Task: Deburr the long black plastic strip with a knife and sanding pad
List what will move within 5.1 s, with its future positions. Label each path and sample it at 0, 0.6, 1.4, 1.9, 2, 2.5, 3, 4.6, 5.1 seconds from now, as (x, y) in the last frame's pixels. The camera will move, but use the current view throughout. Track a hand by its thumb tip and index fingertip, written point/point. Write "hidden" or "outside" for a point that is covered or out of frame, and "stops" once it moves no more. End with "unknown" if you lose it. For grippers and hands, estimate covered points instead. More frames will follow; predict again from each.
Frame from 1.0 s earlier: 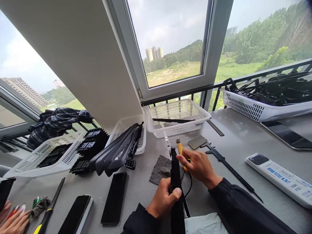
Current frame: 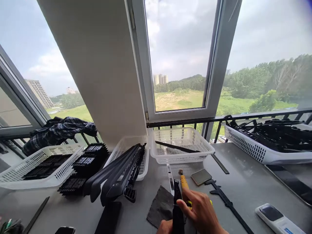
long black plastic strip: (178, 218) outside (176, 231) (176, 227) (176, 228) (174, 226) (175, 226) (174, 225) (170, 226)
yellow and black utility knife: hidden hidden hidden (198, 209) (198, 210) (197, 210) (191, 212) (196, 208) (193, 211)
left hand: outside (187, 227)/outside (181, 220)/(178, 230) (186, 225)/(179, 231) (187, 225)/(179, 231) (184, 220)/(184, 225) (184, 218)/(181, 228) (167, 205)/(173, 225) (162, 197)/(169, 209)
right hand: (177, 198)/(186, 205) (179, 205)/(190, 216) (176, 201)/(188, 213) (174, 203)/(187, 213) (173, 205)/(186, 214) (173, 204)/(186, 215) (174, 204)/(184, 215) (173, 201)/(186, 210) (170, 208)/(184, 216)

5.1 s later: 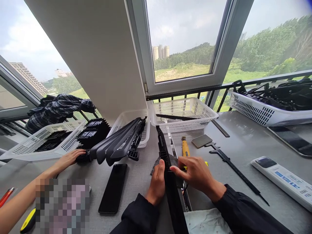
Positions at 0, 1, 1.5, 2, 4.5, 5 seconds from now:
long black plastic strip: (170, 179) hidden hidden (169, 173) (163, 169) (170, 164)
right hand: (169, 165)/(182, 171) (167, 170)/(181, 175) (170, 164)/(182, 172) (173, 162)/(184, 171) (164, 186)/(178, 184) (169, 168)/(182, 173)

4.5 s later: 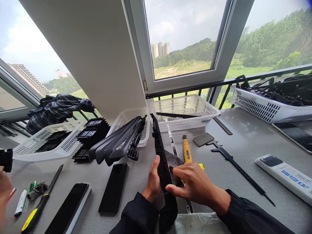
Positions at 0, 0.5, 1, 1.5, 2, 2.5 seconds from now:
long black plastic strip: (163, 169) (170, 163) (168, 160) (167, 157) (164, 157) (164, 143)
yellow and black utility knife: (189, 170) (192, 168) (192, 166) (189, 164) (187, 166) (188, 161)
left hand: (157, 154)/(165, 169) (165, 161)/(171, 171) unknown
right hand: (164, 186)/(179, 184) (169, 168)/(183, 172) (171, 165)/(183, 170) (173, 160)/(180, 168) (178, 167)/(172, 162) (237, 199)/(232, 186)

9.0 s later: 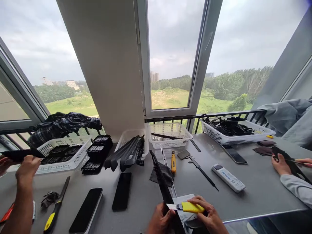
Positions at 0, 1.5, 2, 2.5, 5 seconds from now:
right hand: (197, 215)/(187, 204) (195, 215)/(185, 205) (196, 212)/(187, 205) (194, 210)/(188, 206) (195, 208)/(191, 204)

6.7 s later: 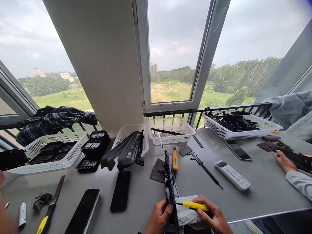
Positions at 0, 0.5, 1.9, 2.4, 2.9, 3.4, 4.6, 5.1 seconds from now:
long black plastic strip: (169, 189) (168, 192) (167, 181) (167, 182) (159, 177) (159, 173) (157, 171) (156, 171)
yellow and black utility knife: (193, 205) (191, 201) (191, 198) (194, 200) (194, 203) (191, 200) (192, 202) (191, 203)
left hand: (173, 204)/(178, 207) (173, 202)/(177, 205) (158, 192)/(163, 185) (167, 209)/(167, 187) (169, 203)/(160, 182) (167, 200)/(161, 184) (167, 202)/(161, 184) (168, 203)/(160, 185)
right hand: (198, 208)/(193, 204) (195, 205)/(190, 202) (195, 202)/(190, 200) (198, 204)/(193, 202) (197, 206)/(193, 203) (195, 204)/(193, 201) (197, 206)/(195, 206) (196, 207)/(194, 206)

